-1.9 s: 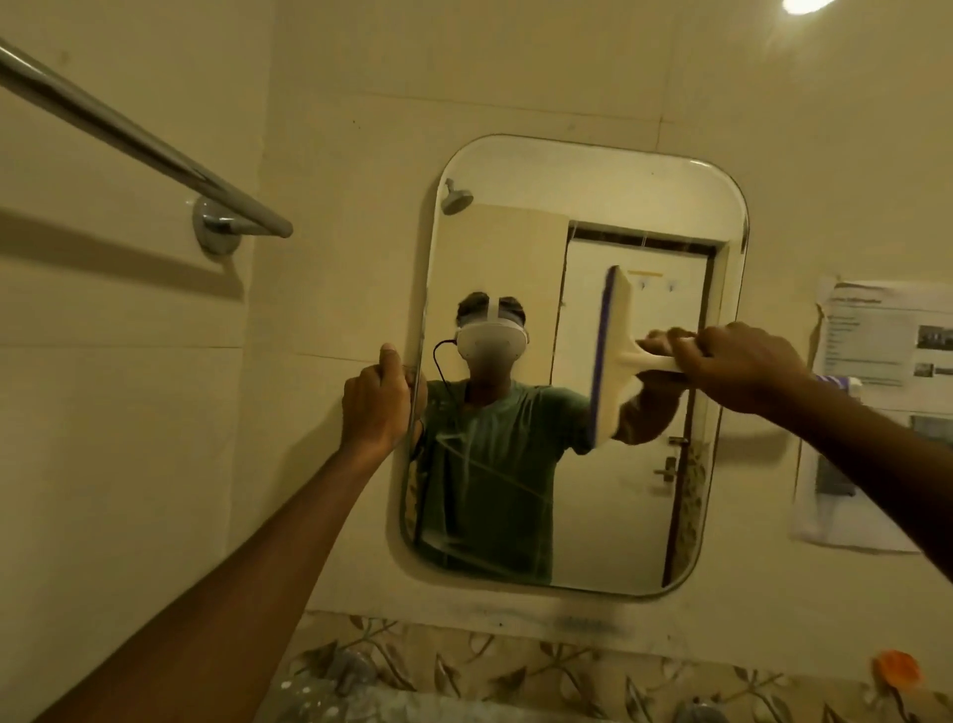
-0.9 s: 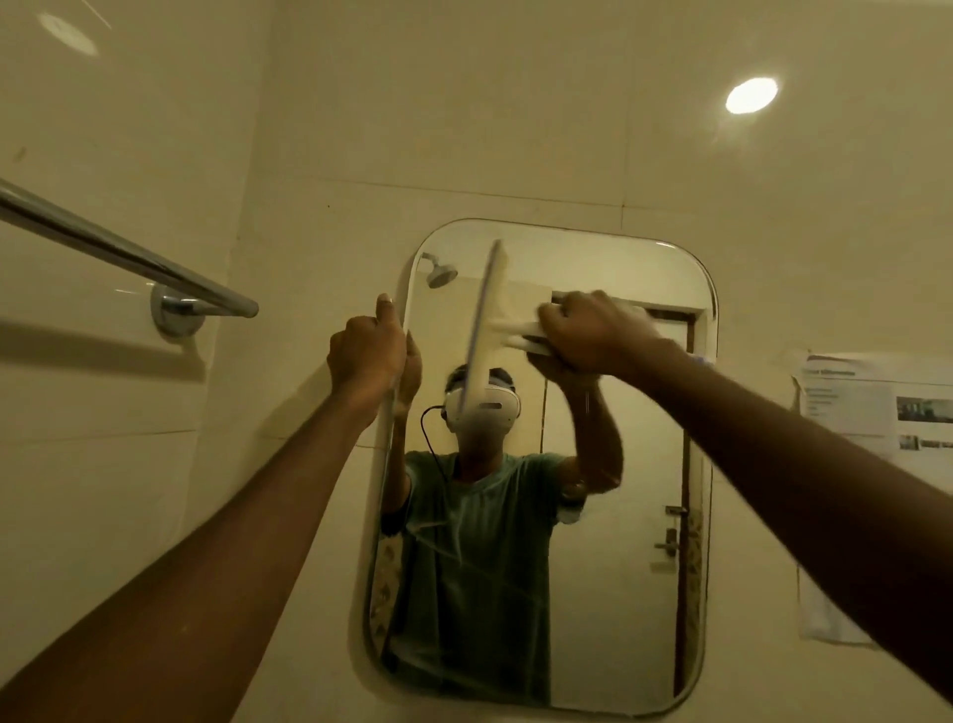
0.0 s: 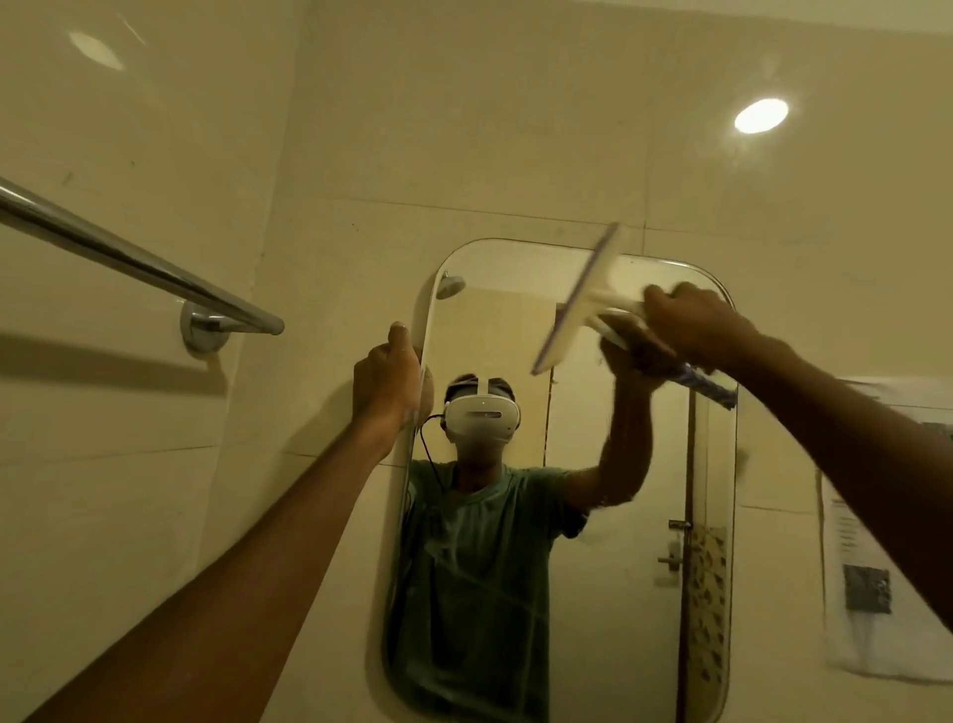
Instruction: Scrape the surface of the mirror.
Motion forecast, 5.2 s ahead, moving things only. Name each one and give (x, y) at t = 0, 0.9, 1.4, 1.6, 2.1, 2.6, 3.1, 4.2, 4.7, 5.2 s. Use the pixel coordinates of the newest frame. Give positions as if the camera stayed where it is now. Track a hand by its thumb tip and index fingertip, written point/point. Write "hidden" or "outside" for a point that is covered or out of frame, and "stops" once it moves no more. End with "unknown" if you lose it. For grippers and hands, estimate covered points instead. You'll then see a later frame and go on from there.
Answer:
white squeegee with blue striped handle: (608, 303) (677, 359) (696, 341) (695, 416) (723, 419) (708, 348) (645, 285) (544, 256) (524, 418) (578, 469)
left hand: (400, 325)/(415, 354) (405, 333)/(422, 377) (404, 334)/(415, 382) (403, 339)/(408, 387) (401, 344)/(408, 390) (399, 341)/(406, 389) (396, 339)/(409, 388) (381, 343)/(419, 374) (381, 347)/(419, 380) (397, 350)/(406, 398)
right hand: (642, 295)/(659, 321) (674, 373)/(668, 413) (694, 333)/(685, 387) (690, 410)/(684, 465) (717, 415)/(709, 470) (704, 341)/(694, 384) (647, 268)/(640, 301) (542, 233)/(540, 270) (514, 418)/(505, 460) (569, 463)/(561, 520)

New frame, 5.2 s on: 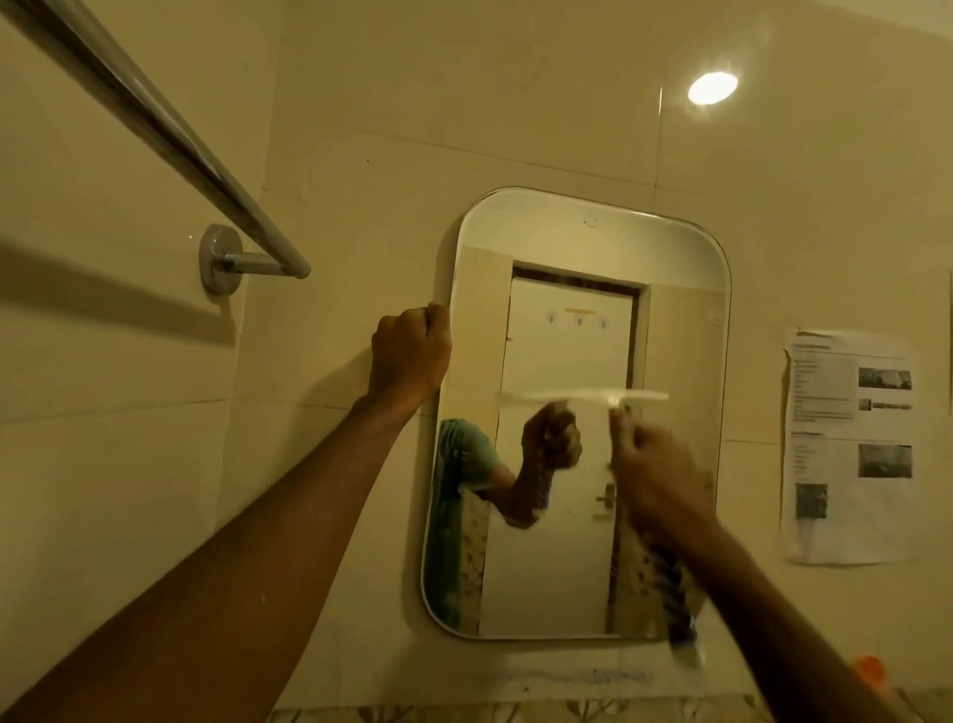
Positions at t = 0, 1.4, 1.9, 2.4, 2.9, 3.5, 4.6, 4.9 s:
white squeegee with blue striped handle: (616, 408) (706, 379) (662, 394) (606, 397) (554, 427) (584, 454) (693, 482) (695, 566)
left hand: (429, 297)/(438, 346) (424, 359)/(431, 404) (419, 370)/(431, 418) (420, 374)/(433, 420) (410, 361)/(431, 404) (419, 380)/(432, 420) (432, 390)/(432, 417) (429, 398)/(432, 426)
right hand: (609, 404)/(599, 455) (709, 379)/(693, 428) (666, 396)/(648, 445) (608, 392)/(586, 442) (552, 430)/(531, 477) (581, 459)/(566, 506) (699, 485)/(681, 534) (699, 575)/(675, 625)

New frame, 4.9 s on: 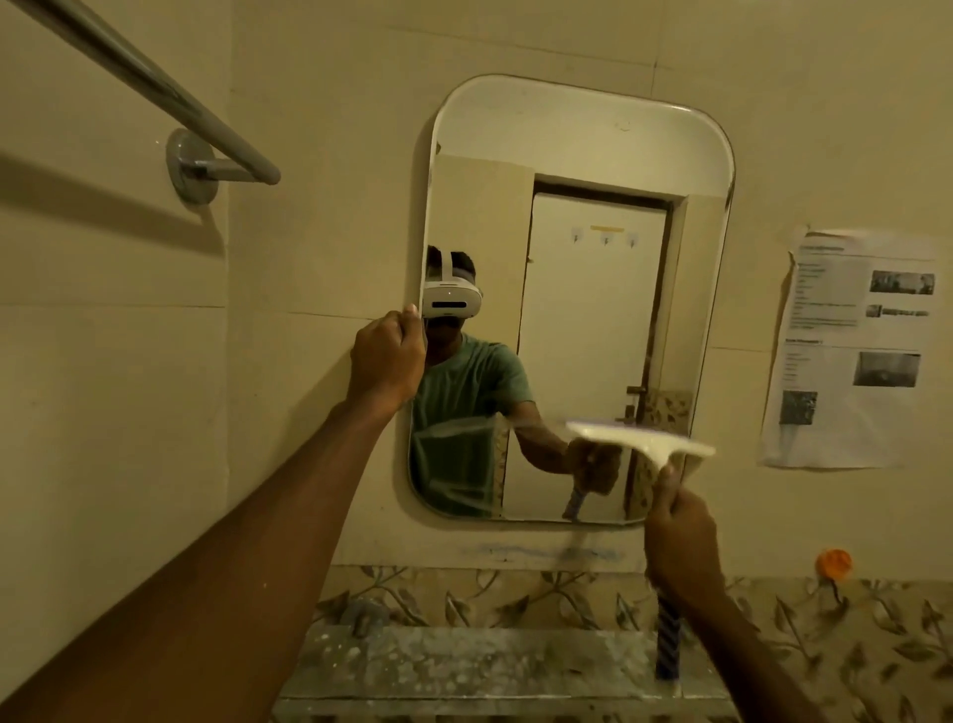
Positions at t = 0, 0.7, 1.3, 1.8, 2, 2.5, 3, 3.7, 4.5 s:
white squeegee with blue striped handle: (661, 461) (642, 484) (564, 487) (513, 495) (519, 425) (516, 453) (569, 467) (646, 176) (672, 408)
left hand: (407, 303)/(416, 333) (401, 301)/(417, 344) (395, 296)/(417, 350) (392, 301)/(415, 342) (394, 306)/(416, 352) (395, 306)/(415, 352) (400, 304)/(415, 351) (417, 148)/(429, 188) (403, 253)/(417, 291)
right hand: (662, 468)/(637, 510) (642, 484)/(615, 525) (565, 496)/(548, 547) (516, 502)/(495, 552) (524, 430)/(501, 479) (516, 468)/(495, 510) (572, 471)/(557, 526) (651, 150)/(628, 206) (673, 416)/(643, 461)

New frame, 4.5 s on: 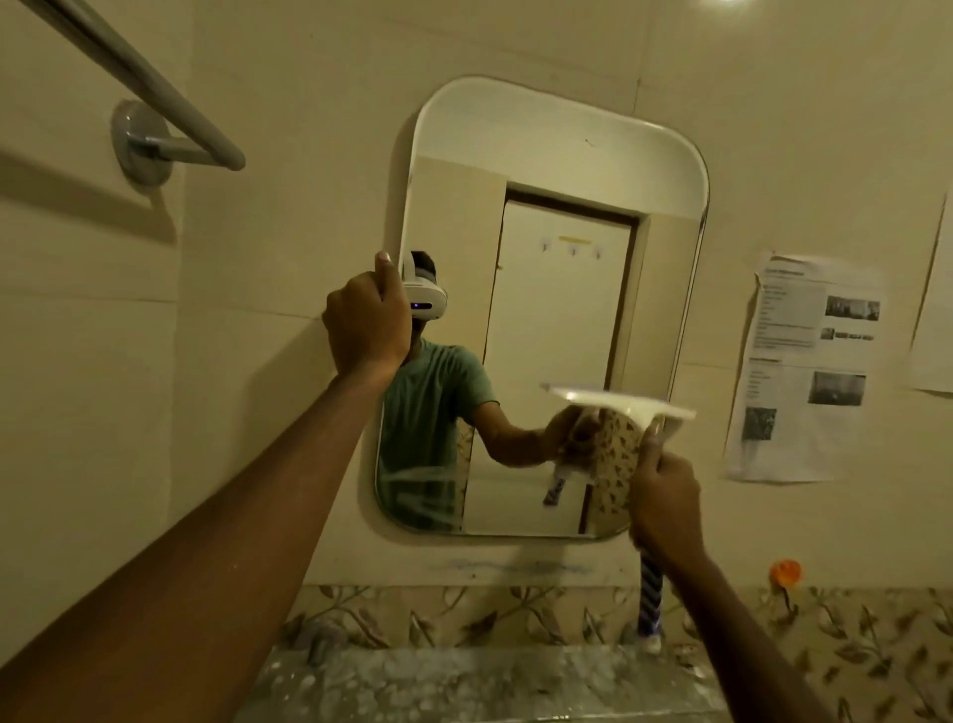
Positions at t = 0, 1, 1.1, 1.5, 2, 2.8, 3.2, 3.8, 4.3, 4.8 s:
white squeegee with blue striped handle: (646, 422) (577, 419) (555, 462) (502, 446) (481, 470) (624, 503) (508, 519) (478, 545) (474, 547) (461, 539)
left hand: (379, 252)/(391, 293) (374, 292)/(383, 331) (373, 296)/(384, 339) (370, 294)/(384, 343) (376, 306)/(387, 356) (361, 333)/(380, 369) (365, 339)/(387, 379) (365, 340)/(390, 373) (360, 349)/(392, 370) (364, 353)/(386, 368)
right hand: (648, 430)/(616, 474) (586, 420)/(556, 477) (561, 464)/(531, 520) (509, 448)/(485, 511) (481, 478)/(459, 540) (633, 505)/(607, 563) (501, 550)/(492, 591) (480, 554)/(515, 606) (489, 532)/(512, 568) (478, 526)/(500, 563)

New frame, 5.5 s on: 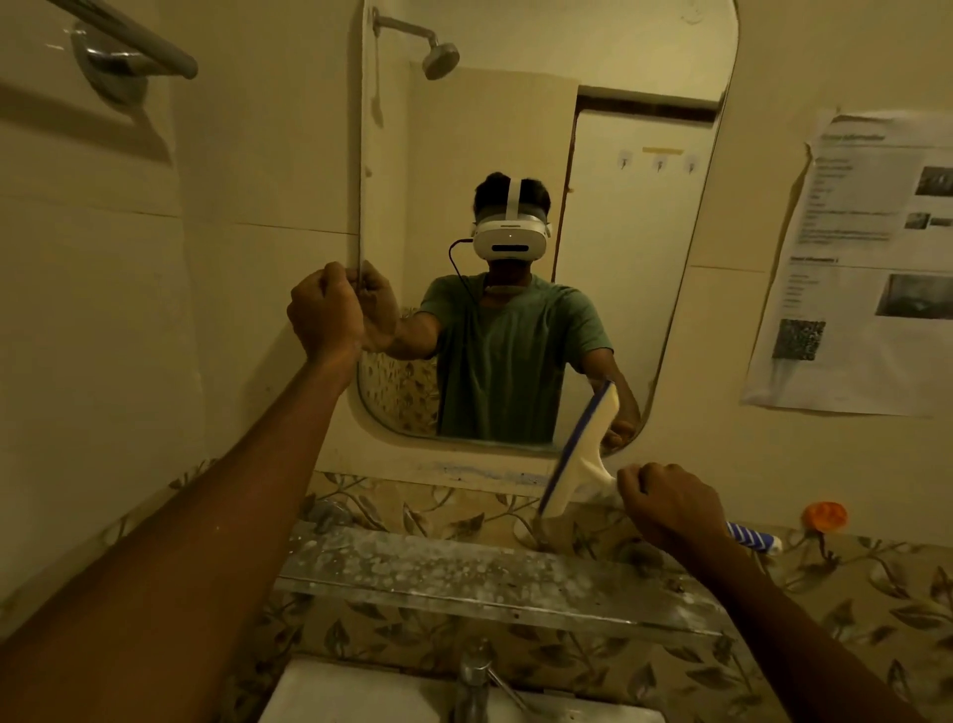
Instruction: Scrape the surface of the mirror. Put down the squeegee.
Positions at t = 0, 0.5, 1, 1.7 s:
white squeegee with blue striped handle: (600, 473) (625, 495) (640, 555) outside
left hand: (333, 273)/(360, 283) (344, 276)/(365, 276) (452, 398)/(450, 369) outside
right hand: (624, 468)/(635, 504) (648, 500)/(655, 501) (657, 563)/(652, 643) outside

